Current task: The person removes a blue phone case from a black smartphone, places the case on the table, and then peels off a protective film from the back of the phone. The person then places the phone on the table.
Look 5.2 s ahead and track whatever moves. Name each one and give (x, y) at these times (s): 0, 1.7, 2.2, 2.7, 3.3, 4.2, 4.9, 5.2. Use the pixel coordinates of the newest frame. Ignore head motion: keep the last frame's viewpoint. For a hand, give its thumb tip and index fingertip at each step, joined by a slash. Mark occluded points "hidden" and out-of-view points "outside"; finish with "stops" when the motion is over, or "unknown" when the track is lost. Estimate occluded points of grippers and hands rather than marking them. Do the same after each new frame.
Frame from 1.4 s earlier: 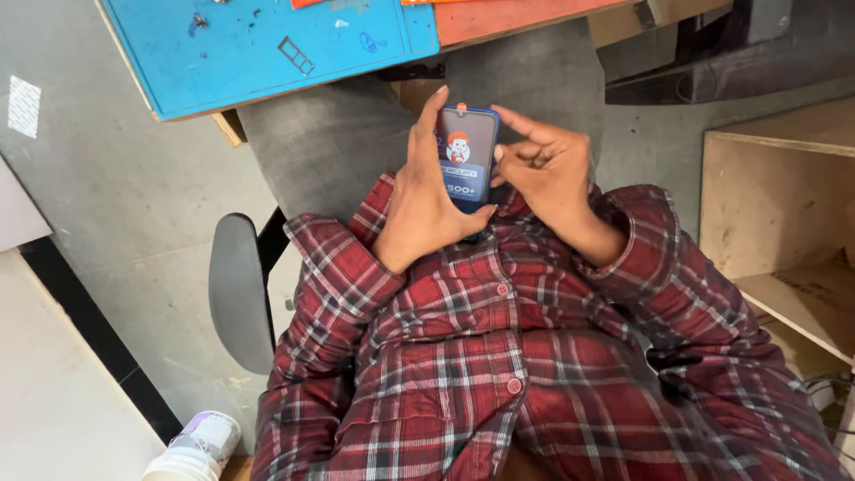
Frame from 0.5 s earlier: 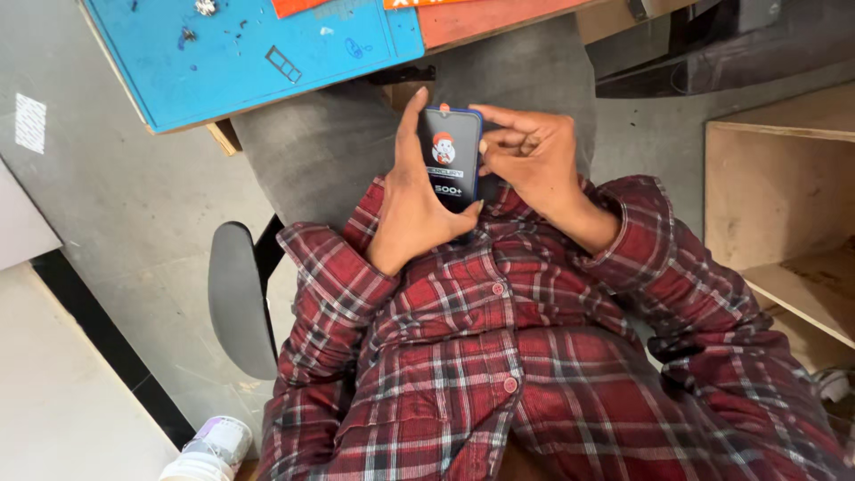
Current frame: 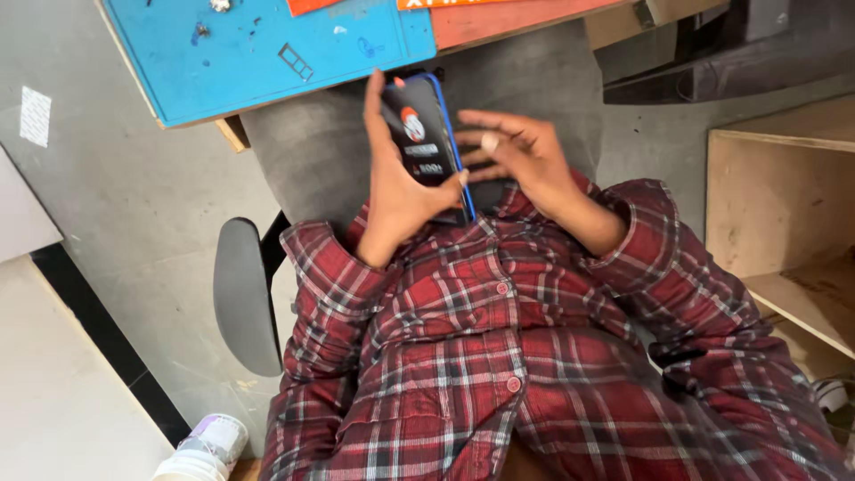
blue phone back case: (453, 147) (508, 60) (609, 21) (547, 57) (518, 147) (521, 134) (524, 144) (524, 149)
black smartphone with exposed battery: (423, 144) (363, 94) hidden hidden (382, 38) stops
tiny dark side button piece: hidden hidden hidden (532, 30) (488, 144) (517, 128) hidden hidden
left hand: (459, 175)/(376, 71) (363, 99)/(363, 35) unknown
right hand: (486, 140)/(466, 111) (541, 113)/(531, 77) (612, 75)/(615, 35) (585, 89)/(580, 44) (576, 144)/(553, 108) (523, 131)/(530, 124) (530, 101)/(531, 92) (528, 99)/(528, 93)

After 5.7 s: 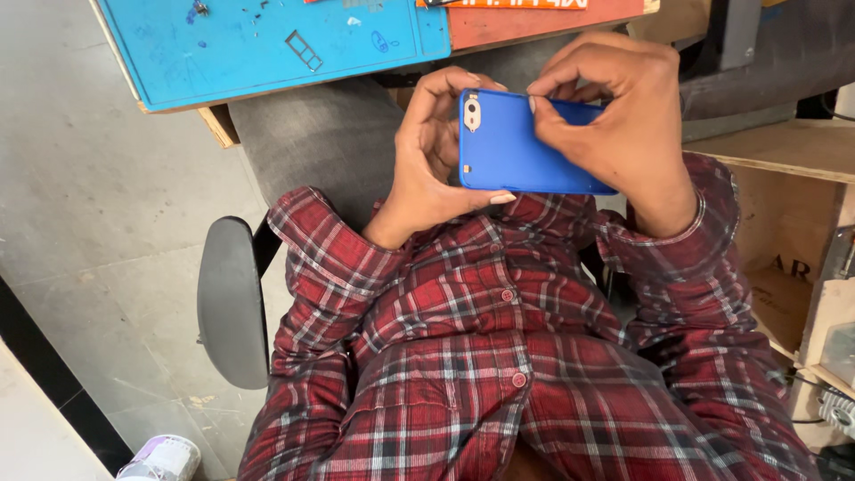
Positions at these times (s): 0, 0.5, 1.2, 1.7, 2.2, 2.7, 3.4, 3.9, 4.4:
blue phone back case: (536, 144) (535, 144) (528, 144) (524, 144) (521, 139) (524, 141) (524, 141) (523, 142) (499, 159)
left hand: (508, 194)/(475, 88) (508, 192)/(476, 86) (510, 192)/(472, 93) (509, 191)/(469, 87) (503, 184)/(462, 89) (508, 186)/(465, 91) (509, 186)/(466, 92) (509, 185)/(468, 89) (463, 215)/(439, 105)
right hand: (538, 99)/(541, 92) (532, 97)/(532, 84) (513, 96)/(521, 88) (521, 99)/(519, 89) (540, 92)/(534, 84) (528, 98)/(526, 85) (530, 99)/(529, 92) (528, 97)/(527, 90) (571, 107)/(549, 103)

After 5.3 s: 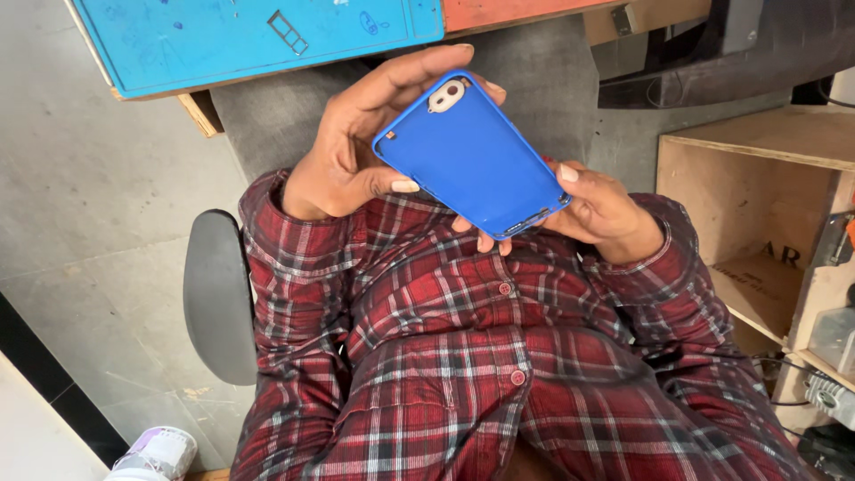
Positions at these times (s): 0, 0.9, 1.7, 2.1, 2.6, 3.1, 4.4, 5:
blue phone back case: (472, 155) (537, 75) (539, 74) (516, 87) (504, 89) (499, 95) (495, 104) (493, 104)
left hand: (423, 194)/(452, 61) (496, 215)/(492, 190) (485, 141)/(469, 112) (471, 66)/(456, 18) (461, 60)/(451, 22) (459, 56)/(451, 26) (449, 56)/(441, 33) (432, 57)/(436, 39)
right hand: (562, 166)/(482, 190) (599, 129)/(508, 123) (590, 132)/(514, 130) (565, 149)/(491, 123) (545, 166)/(485, 139) (539, 170)/(484, 130) (536, 179)/(478, 149) (535, 178)/(475, 150)

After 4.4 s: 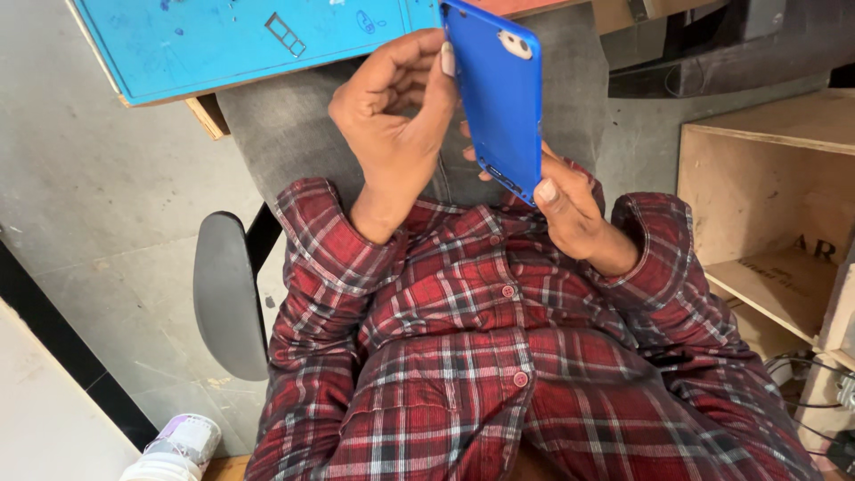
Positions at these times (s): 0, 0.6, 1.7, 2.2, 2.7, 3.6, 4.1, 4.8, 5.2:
blue phone back case: (500, 102) (498, 102) (692, 17) outside outside outside outside outside outside
left hand: (452, 53)/(442, 29) (433, 55)/(438, 36) unknown
right hand: (542, 180)/(484, 148) (541, 179)/(480, 149) (721, 92)/(660, 21) (678, 64)/(625, 17) (655, 65)/(612, 25) (650, 56)/(605, 14) (637, 32)/(607, 1) (574, 12)/outside (561, 8)/outside

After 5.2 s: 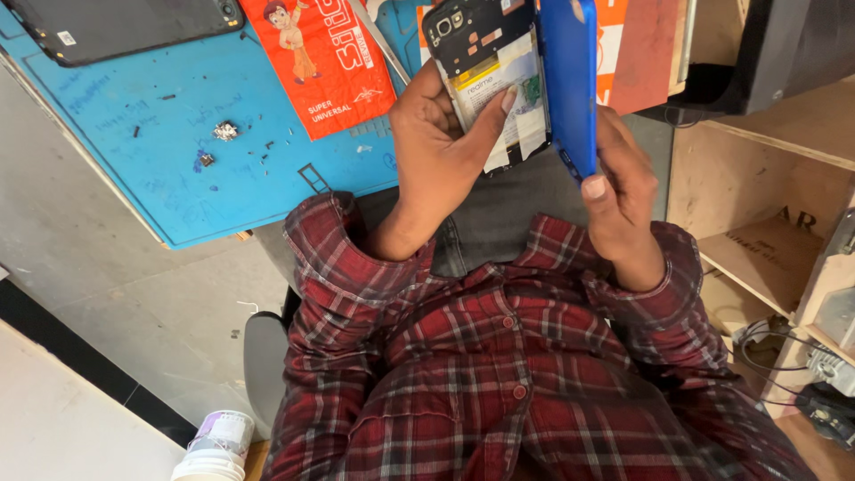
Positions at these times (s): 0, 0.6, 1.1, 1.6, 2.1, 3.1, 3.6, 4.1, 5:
blue phone back case: (569, 73) (512, 78) (518, 76) (520, 69) (517, 79) (528, 90) (519, 130) (533, 122) (548, 127)
black smartphone with exposed battery: (490, 80) (473, 81) (483, 80) (483, 70) (474, 76) (523, 101) (521, 127) (541, 114) (553, 121)
left hand: (507, 96)/(493, 64) (504, 96)/(496, 74) (477, 95)/(496, 74) (475, 94)/(509, 59) (506, 104)/(523, 78) (490, 85)/(462, 40) (490, 131)/(481, 117) (522, 134)/(516, 104) (529, 122)/(536, 106)
right hand: (591, 179)/(574, 109) (507, 174)/(538, 97) (506, 165)/(541, 88) (492, 163)/(534, 89) (494, 169)/(520, 97) (582, 148)/(572, 100) (600, 150)/(560, 116) (610, 131)/(564, 91) (562, 120)/(568, 102)

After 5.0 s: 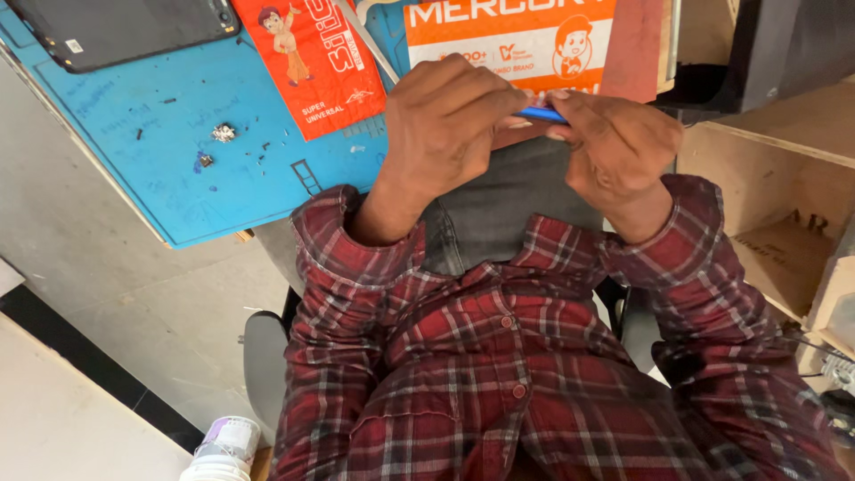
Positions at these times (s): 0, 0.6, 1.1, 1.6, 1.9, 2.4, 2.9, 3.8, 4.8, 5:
blue phone back case: (537, 115) (544, 112) (543, 111) (530, 101) (529, 117) (539, 127) (457, 100) (453, 134) (474, 115) (490, 89)
black smartphone with exposed battery: (538, 106) (545, 104) (545, 97) (530, 92) (530, 104) (549, 113) (463, 89) (466, 124) (477, 126) (489, 104)
left hand: (518, 110)/(523, 93) (525, 121)/(528, 99) (517, 115)/(511, 95) (497, 102)/(480, 82) (498, 104)/(482, 85) (521, 136)/(521, 104) (456, 110)/(432, 88) (459, 131)/(441, 113) (493, 132)/(471, 94) (467, 104)/(457, 69)
right hand: (551, 109)/(555, 90) (567, 101)/(574, 115) (556, 128)/(580, 103) (587, 108)/(612, 74) (607, 103)/(603, 99) (594, 102)/(591, 95) (526, 98)/(537, 93) (493, 122)/(515, 91) (548, 106)/(531, 96) (552, 78)/(557, 74)

